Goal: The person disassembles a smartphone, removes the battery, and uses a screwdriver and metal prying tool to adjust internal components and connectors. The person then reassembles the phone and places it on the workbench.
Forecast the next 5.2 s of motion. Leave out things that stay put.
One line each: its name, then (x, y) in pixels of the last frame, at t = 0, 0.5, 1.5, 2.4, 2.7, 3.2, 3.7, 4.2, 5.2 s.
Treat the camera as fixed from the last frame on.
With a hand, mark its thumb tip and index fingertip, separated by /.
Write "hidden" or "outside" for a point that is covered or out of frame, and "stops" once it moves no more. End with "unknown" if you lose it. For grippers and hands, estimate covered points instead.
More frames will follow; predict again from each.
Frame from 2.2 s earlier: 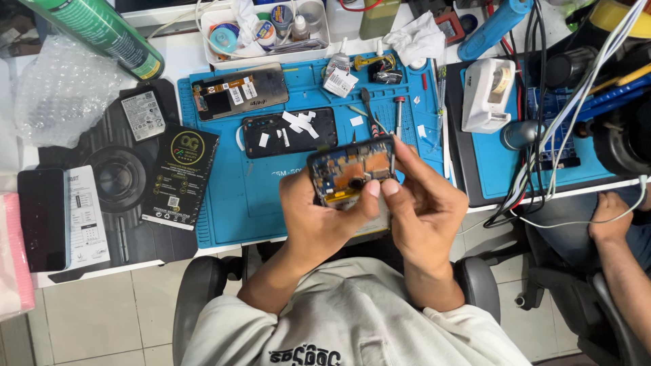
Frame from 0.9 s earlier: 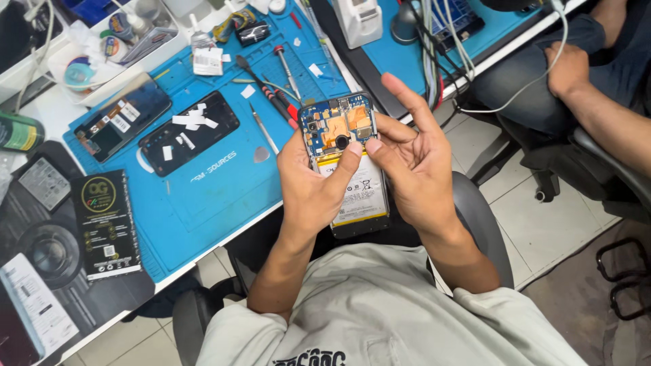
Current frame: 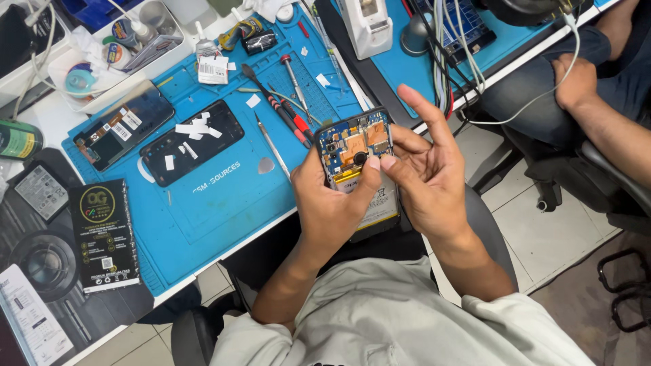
opened smartphone with exposed battery: (361, 173) (339, 166) (314, 158) (283, 156) (257, 170) (252, 189) (260, 187) (269, 187) (265, 196)
left hand: (375, 159)/(365, 137) (355, 152)/(344, 133) (332, 140)/(317, 126) (279, 140)/(263, 127) (243, 157)/(215, 143) (230, 181)/(207, 169) (239, 227)/(177, 181) (248, 226)/(227, 190) (245, 236)/(230, 198)
right hand: (384, 158)/(407, 89) (364, 150)/(364, 101) (344, 135)/(337, 95) (307, 169)/(309, 96) (283, 198)/(267, 142) (278, 212)/(251, 169) (266, 178)/(240, 169) (270, 175)/(245, 168) (288, 208)/(247, 157)

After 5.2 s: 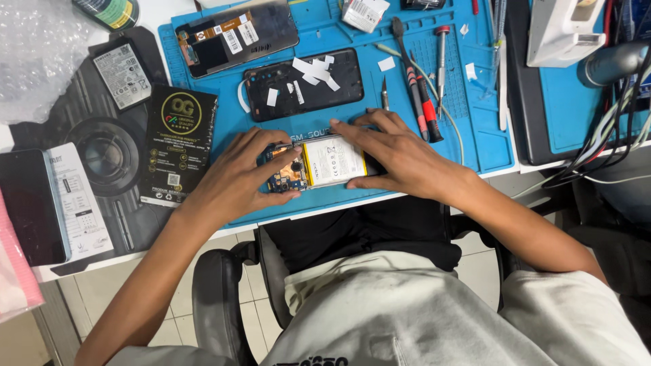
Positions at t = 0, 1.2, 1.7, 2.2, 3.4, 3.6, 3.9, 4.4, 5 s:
opened smartphone with exposed battery: (320, 163) (326, 156) (326, 156) (326, 156) (326, 156) (326, 156) (326, 156) (326, 156) (332, 155)
small black motherboard cover: (269, 94) (269, 94) (273, 96) (275, 93) (239, 76) (247, 98) (253, 144) (255, 154) (253, 150)
left hand: (294, 199)/(296, 154) (277, 134)/(270, 88) (283, 112)/(271, 66) (281, 106)/(269, 69) (243, 102)/(216, 55) (229, 116)/(215, 83) (264, 176)/(245, 115) (273, 190)/(264, 130) (269, 181)/(266, 135)
right hand: (350, 190)/(335, 120) (333, 99)/(328, 66) (295, 96)/(290, 65) (294, 104)/(295, 66) (267, 93)/(261, 74) (261, 98)/(247, 89) (286, 139)/(262, 134) (293, 174)/(276, 152) (287, 174)/(271, 150)

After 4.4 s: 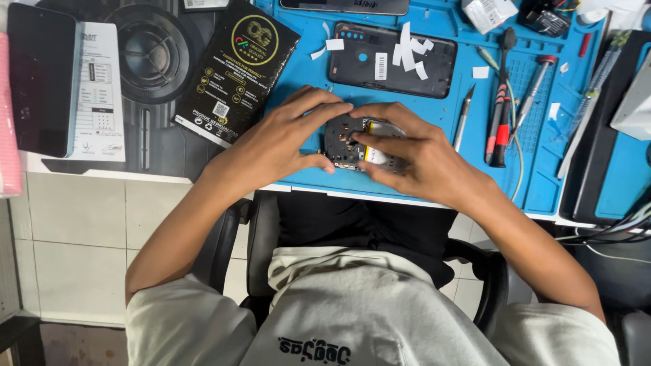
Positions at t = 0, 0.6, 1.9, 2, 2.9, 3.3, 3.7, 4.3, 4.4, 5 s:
opened smartphone with exposed battery: (378, 145) (386, 151) (388, 153) (387, 154) (385, 151) (381, 153) (378, 150) (381, 150) (382, 150) (392, 153)
silver screwdriver with red cap: (532, 96) (532, 96) (532, 96) (532, 96) (532, 96) (532, 96) (532, 96) (532, 96) (532, 96) (587, 75)
left hand: (331, 176)/(348, 108) (331, 164)/(350, 116) (335, 167)/(337, 119) (334, 170)/(334, 127) (335, 178)/(339, 159) (326, 178)/(336, 162) (342, 175)/(350, 142) (346, 177)/(355, 144) (346, 176)/(357, 142) (360, 182)/(370, 136)
right hand: (364, 168)/(356, 139) (356, 166)/(352, 136) (351, 179)/(357, 141) (348, 182)/(356, 143) (354, 179)/(372, 120) (351, 187)/(359, 163) (374, 187)/(381, 160) (520, 123)/(535, 120) (533, 106)/(574, 76) (605, 84)/(615, 49)

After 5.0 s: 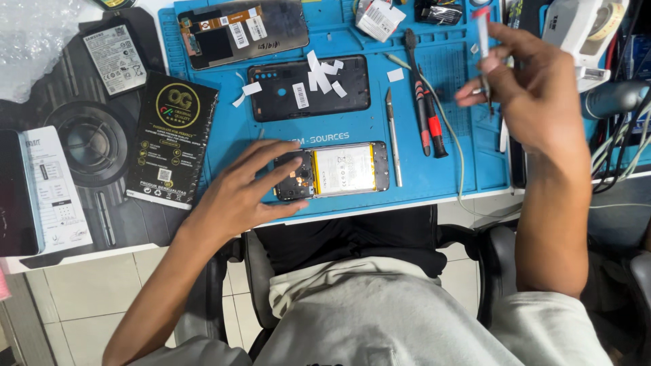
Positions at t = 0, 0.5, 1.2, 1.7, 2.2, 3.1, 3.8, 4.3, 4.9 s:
silver screwdriver with red cap: (484, 56) (385, 29) (373, 21) (367, 27) (368, 27) (392, 71) (352, 127) (352, 128) (341, 147)
long white paper strip: (317, 71) (317, 77) (310, 90) (293, 75) (290, 72) hidden hidden hidden hidden
left hand: (302, 205)/(297, 162) (319, 98)/(321, 77) (305, 94)/(298, 86) (283, 76)/(276, 75) (292, 88)/(306, 72) (304, 89)/(298, 82) (300, 80)/(297, 80) stops
right hand: (486, 64)/(486, 32) (392, 14)/(395, 6) (358, 21)/(370, 13) (354, 31)/(365, 15) (354, 29)/(367, 21) (365, 82)/outside (331, 136)/(362, 103) (332, 136)/(362, 103) (326, 153)/(336, 123)

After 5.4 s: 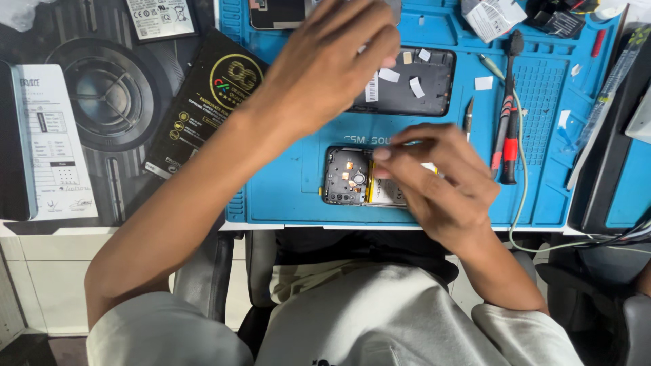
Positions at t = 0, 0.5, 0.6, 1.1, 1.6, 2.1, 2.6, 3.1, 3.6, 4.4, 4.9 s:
silver screwdriver with red cap: (407, 163) (385, 165) (380, 166) (371, 158) (376, 160) (383, 150) (376, 155) (381, 146) (384, 134) (387, 122) (480, 65)
left hand: (381, 54)/(386, 41) (343, 216)/(357, 203) (341, 224)/(353, 209) (338, 218)/(333, 215) (331, 204)/(327, 199) (347, 173)/(344, 166) (339, 161)/(338, 158) (339, 162)/(336, 157) (344, 111)/(339, 107) (345, 147)/(350, 129) (332, 207)/(335, 147)
right hand: (374, 163)/(383, 143) (376, 158)/(377, 138) (364, 173)/(375, 140) (368, 163)/(369, 136) (371, 159)/(371, 131) (378, 147)/(387, 128) (359, 162)/(367, 129) (369, 152)/(376, 122) (371, 152)/(378, 114) (376, 135)/(399, 85) (483, 57)/(548, 37)

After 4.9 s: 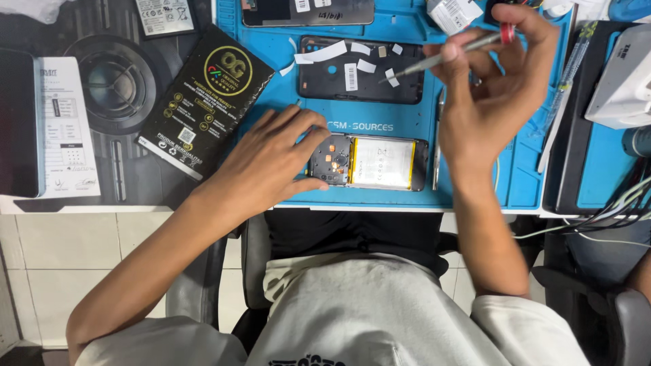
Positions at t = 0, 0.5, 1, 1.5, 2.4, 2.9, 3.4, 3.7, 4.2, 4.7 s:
opened smartphone with exposed battery: (366, 162) (366, 162) (366, 162) (366, 162) (404, 143) (400, 136) (367, 119) (332, 94) (392, 146) (402, 158)
small black motherboard cover: (330, 159) (314, 104) (337, 65) stops
silver screwdriver with red cap: (448, 55) (424, 54) (417, 89) (426, 89) (444, 87) stops
thin metal prying pick: hidden hidden hidden hidden hidden hidden (440, 156) (424, 148) (457, 141) (550, 123)
left hand: (322, 190)/(322, 134) (309, 103)/(301, 81) (333, 43)/(323, 27) (319, 193)/(326, 109) (400, 187)/(406, 114) (374, 103)/(424, 90) (339, 70)/(400, 59) (305, 55)/(354, 34) (389, 133)/(418, 110) (402, 156)/(415, 125)
right hand: (444, 40)/(493, 18) (421, 43)/(448, 41) (426, 94)/(429, 74) (417, 103)/(427, 73) (375, 178)/(466, 119) (540, 126)/(587, 102) (564, 53)/(551, 37) (425, 166)/(428, 143) (444, 148)/(447, 131) (481, 140)/(506, 135)

